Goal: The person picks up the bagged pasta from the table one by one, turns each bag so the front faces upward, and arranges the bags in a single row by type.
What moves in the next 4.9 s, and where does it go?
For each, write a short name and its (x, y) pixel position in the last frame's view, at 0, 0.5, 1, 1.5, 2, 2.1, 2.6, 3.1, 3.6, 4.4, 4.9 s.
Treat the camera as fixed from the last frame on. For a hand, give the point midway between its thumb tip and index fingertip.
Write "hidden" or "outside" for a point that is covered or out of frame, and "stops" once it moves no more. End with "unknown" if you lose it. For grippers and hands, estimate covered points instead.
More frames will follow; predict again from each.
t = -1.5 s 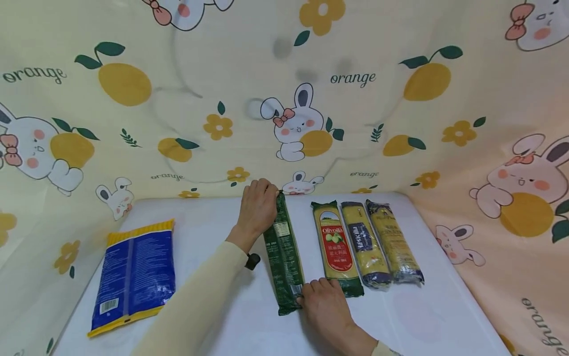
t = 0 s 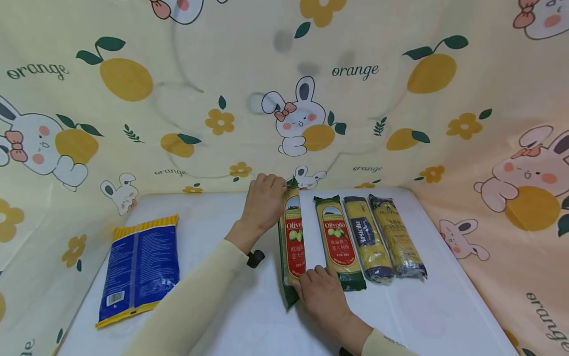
green and red Olivoila spaghetti bag: (293, 242) (287, 245) (282, 253) (290, 252) (289, 258) (289, 259) (289, 257) (301, 244) stops
blue and yellow orecchiette bag: (140, 269) (140, 269) (140, 269) (140, 269) (140, 269) (140, 269) (140, 269) (140, 269) (140, 269) (142, 266) (158, 257)
left hand: (290, 188) (284, 193) (268, 198) (278, 198) (281, 218) (285, 229) (292, 258) (302, 246) (299, 246) (154, 256) (171, 245)
right hand: (305, 284) (304, 279) (306, 283) (313, 280) (310, 282) (304, 279) (295, 274) (305, 260) stops

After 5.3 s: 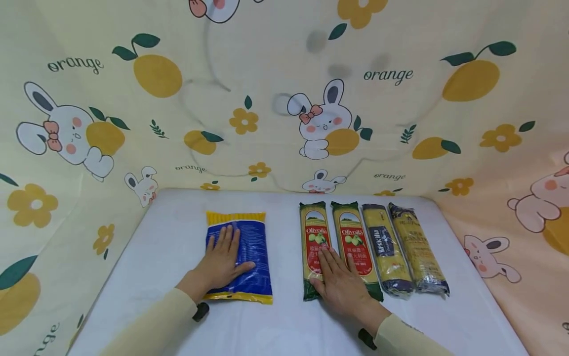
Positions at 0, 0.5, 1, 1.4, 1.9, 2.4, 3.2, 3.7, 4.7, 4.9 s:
blue and yellow orecchiette bag: (238, 256) (248, 263) (258, 270) (258, 270) (258, 270) (261, 269) (260, 263) (281, 241) (285, 247) (284, 249)

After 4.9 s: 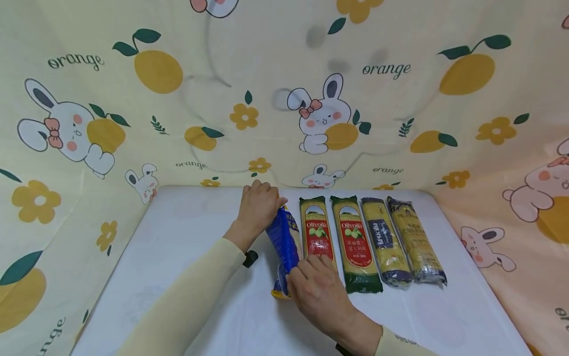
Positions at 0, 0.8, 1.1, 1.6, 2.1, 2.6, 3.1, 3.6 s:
blue and yellow orecchiette bag: (285, 243) (265, 241) (262, 244) (240, 258) (242, 257) (265, 238) (267, 239) hidden
left hand: (286, 199) (261, 199) (252, 202) (223, 215) (224, 212) (246, 199) (285, 235) unknown
right hand: (295, 282) (263, 278) (255, 288) (281, 284) (276, 280) (294, 262) (296, 262) unknown

